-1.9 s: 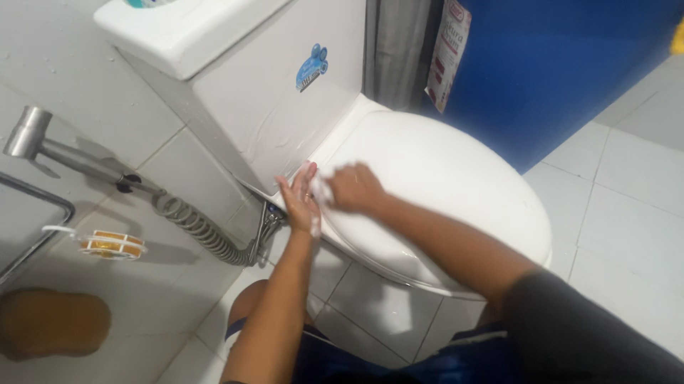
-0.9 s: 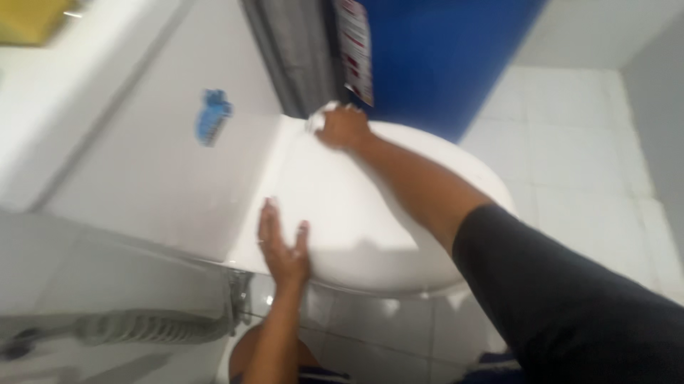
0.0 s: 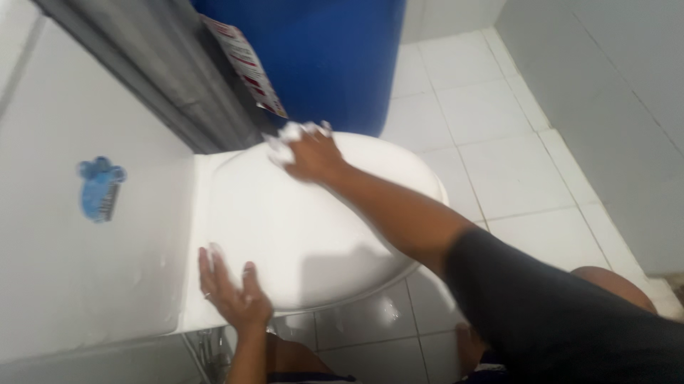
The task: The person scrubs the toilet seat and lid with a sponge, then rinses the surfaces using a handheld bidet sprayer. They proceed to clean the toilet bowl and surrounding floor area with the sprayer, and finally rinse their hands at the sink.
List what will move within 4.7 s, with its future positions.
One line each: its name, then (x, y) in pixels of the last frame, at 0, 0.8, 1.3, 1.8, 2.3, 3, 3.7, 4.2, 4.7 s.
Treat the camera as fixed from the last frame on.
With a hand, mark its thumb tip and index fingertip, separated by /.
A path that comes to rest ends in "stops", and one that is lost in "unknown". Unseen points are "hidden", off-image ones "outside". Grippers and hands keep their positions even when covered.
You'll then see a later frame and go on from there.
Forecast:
green and yellow scrub sponge: (289, 144) (297, 281) (296, 142) (280, 206) (210, 183) (210, 196) (218, 202) (210, 206) (202, 188)
left hand: (247, 265)/(211, 246) (228, 268)/(209, 245) (241, 254)/(202, 242) (231, 246)/(180, 251) (215, 212)/(179, 200) (252, 241)/(197, 223) (245, 235)/(183, 233) (225, 241)/(160, 240) outside
right hand: (275, 159)/(278, 143) (299, 326)/(306, 298) (272, 152)/(280, 130) (259, 239)/(259, 217) (199, 205)/(190, 186) (193, 229)/(167, 209) (221, 232)/(194, 203) (208, 231)/(177, 202) outside

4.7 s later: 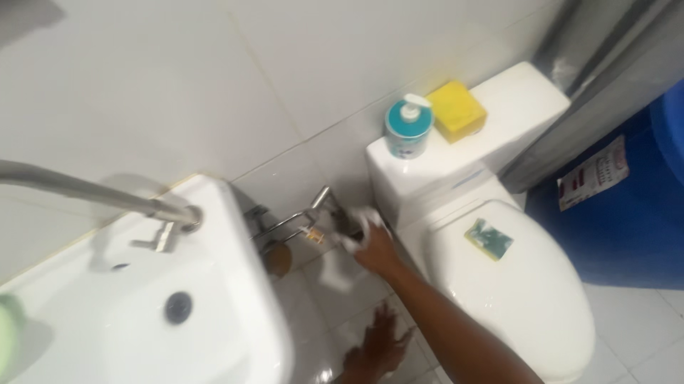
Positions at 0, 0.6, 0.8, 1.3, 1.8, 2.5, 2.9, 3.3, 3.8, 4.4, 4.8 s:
metal bidet sprayer with coiled hose: (333, 209) (330, 197) (326, 195) (446, 371) outside (512, 379) outside (490, 354) (593, 359) (594, 298) (516, 287)
left hand: (411, 325)/(392, 304) (368, 332)/(359, 314) (366, 336)/(361, 314) (405, 278)/(409, 279) (415, 212)/(423, 217) (433, 193)/(438, 197) (441, 179)/(444, 182) (435, 165)/(432, 168) (433, 162)/(436, 171) (501, 276)/(504, 275) (505, 317)/(490, 295)
right hand: (336, 236)/(354, 209) (322, 205)/(327, 191) (322, 210)/(328, 200) (447, 376)/(422, 358) outside outside/(480, 356) outside/(489, 348) (510, 371)/(466, 345) (640, 383)/(537, 318) (630, 324)/(553, 275) (528, 278)/(492, 270)

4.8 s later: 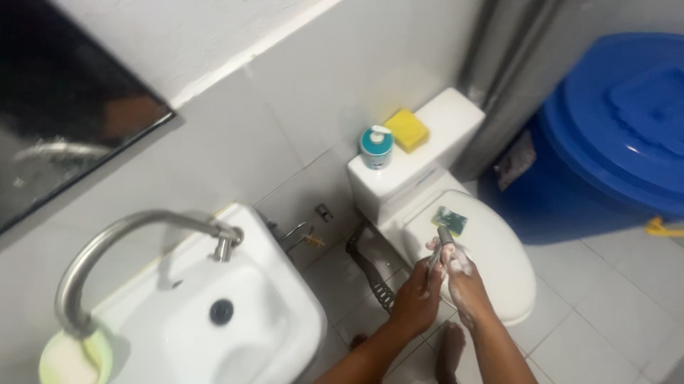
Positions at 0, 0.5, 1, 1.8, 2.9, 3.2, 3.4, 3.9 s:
metal bidet sprayer with coiled hose: (441, 250) (428, 273) (527, 279) (550, 201) (568, 278) (542, 267) (515, 246) (521, 254)
left hand: (434, 268)/(429, 259) (430, 284)/(426, 291) (543, 290)/(516, 292) (569, 206)/(536, 223) (593, 283)/(556, 293) (559, 274)/(527, 282) (527, 251)/(501, 262) (528, 254)/(514, 253)
right hand: (443, 242)/(425, 242) (448, 249)/(439, 251) (461, 191)/(443, 191) (493, 174)/(486, 151) (484, 151)/(454, 166) (489, 164)/(458, 167) (496, 181)/(464, 184) (539, 241)/(504, 248)

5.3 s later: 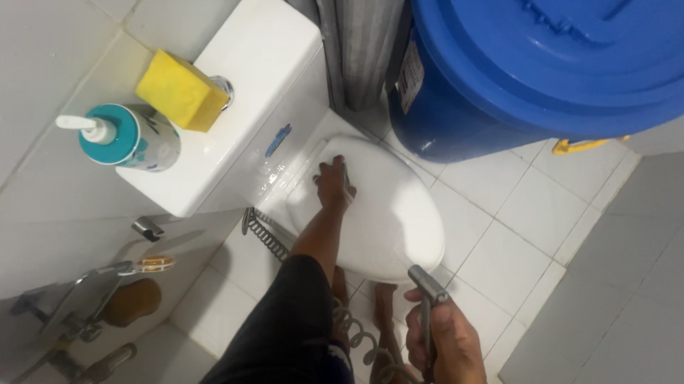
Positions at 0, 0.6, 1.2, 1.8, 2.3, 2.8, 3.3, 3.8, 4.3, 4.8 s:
green and yellow scrub sponge: (344, 178) (329, 174) (333, 182) (328, 190) (325, 197) (317, 199) (327, 182) (338, 161) (243, 65) (231, 35)
metal bidet sprayer with coiled hose: (430, 304) (393, 298) (391, 320) (380, 320) (374, 324) (366, 314) (357, 307) (409, 290) (425, 298) (389, 292)
left hand: (353, 191)/(341, 166) (327, 159)/(341, 181) (344, 169)/(342, 161) (328, 151)/(336, 175) (333, 174)/(333, 182) (331, 174)/(332, 180) (323, 172)/(327, 197) (353, 156)/(339, 139) (243, 14)/outside (258, 59)/(228, 13)
right hand: (445, 298)/(411, 302) (396, 292)/(377, 298) (396, 320)/(378, 313) (386, 317)/(372, 316) (380, 321)/(368, 323) (370, 308)/(360, 311) (357, 305)/(347, 304) (413, 290)/(392, 291) (458, 311)/(396, 275) (408, 303)/(365, 273)

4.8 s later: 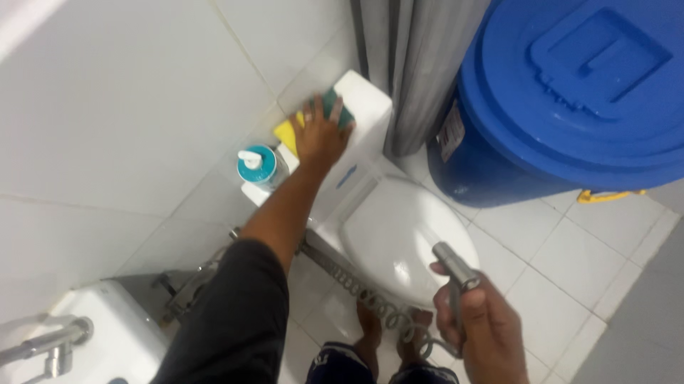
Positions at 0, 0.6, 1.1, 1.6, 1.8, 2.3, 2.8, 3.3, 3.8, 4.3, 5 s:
green and yellow scrub sponge: (337, 109) (343, 92) (340, 101) stops
metal bidet sprayer with coiled hose: (457, 283) (459, 283) (420, 311) (436, 316) (422, 338) outside outside outside outside outside outside
left hand: (353, 126)/(338, 96) (359, 102)/(336, 75) (363, 200)/(367, 198) (316, 255)/(313, 244) (274, 290)/(270, 281) (235, 363)/(230, 348) (235, 350)/(226, 333) (244, 342)/(236, 326) (243, 346)/(232, 329) (240, 347)/(223, 337) (406, 253)/(403, 249)
right hand: (475, 284)/(436, 274) (474, 285)/(438, 276) (426, 317)/(407, 312) (445, 323)/(423, 302) (426, 334)/(406, 313) outside/(382, 369) outside outside outside outside outside/(427, 381)

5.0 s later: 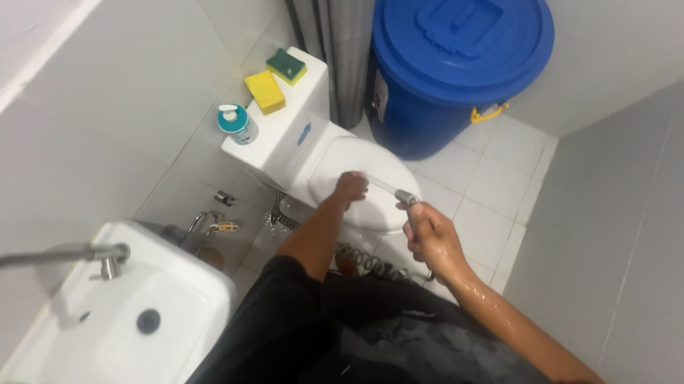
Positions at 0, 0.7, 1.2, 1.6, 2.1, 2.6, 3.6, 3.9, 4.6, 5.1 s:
metal bidet sprayer with coiled hose: (409, 209) (449, 200) (473, 221) (478, 233) (481, 226) (418, 179) (372, 138) (370, 140) (347, 185) (357, 195)
white toilet lid: (363, 181) (363, 181) (363, 181) (359, 180) (367, 170) (317, 134) (304, 124) stops
left hand: (368, 174)/(365, 175) (399, 196)/(393, 198) (415, 213)/(418, 187) (418, 213)/(422, 189) (413, 185)/(412, 167) (322, 100)/(333, 93) (296, 87)/(306, 77) (293, 98)/(291, 83) (276, 165)/(274, 143) (318, 188)/(305, 179)
right hand: (412, 200)/(397, 207) (456, 199)/(436, 206) (483, 222)/(460, 225) (488, 229)/(466, 234) (495, 226)/(466, 226) (431, 175)/(400, 174) (387, 131)/(356, 133) (387, 132)/(356, 135) (357, 176)/(333, 185) (363, 189)/(347, 199)

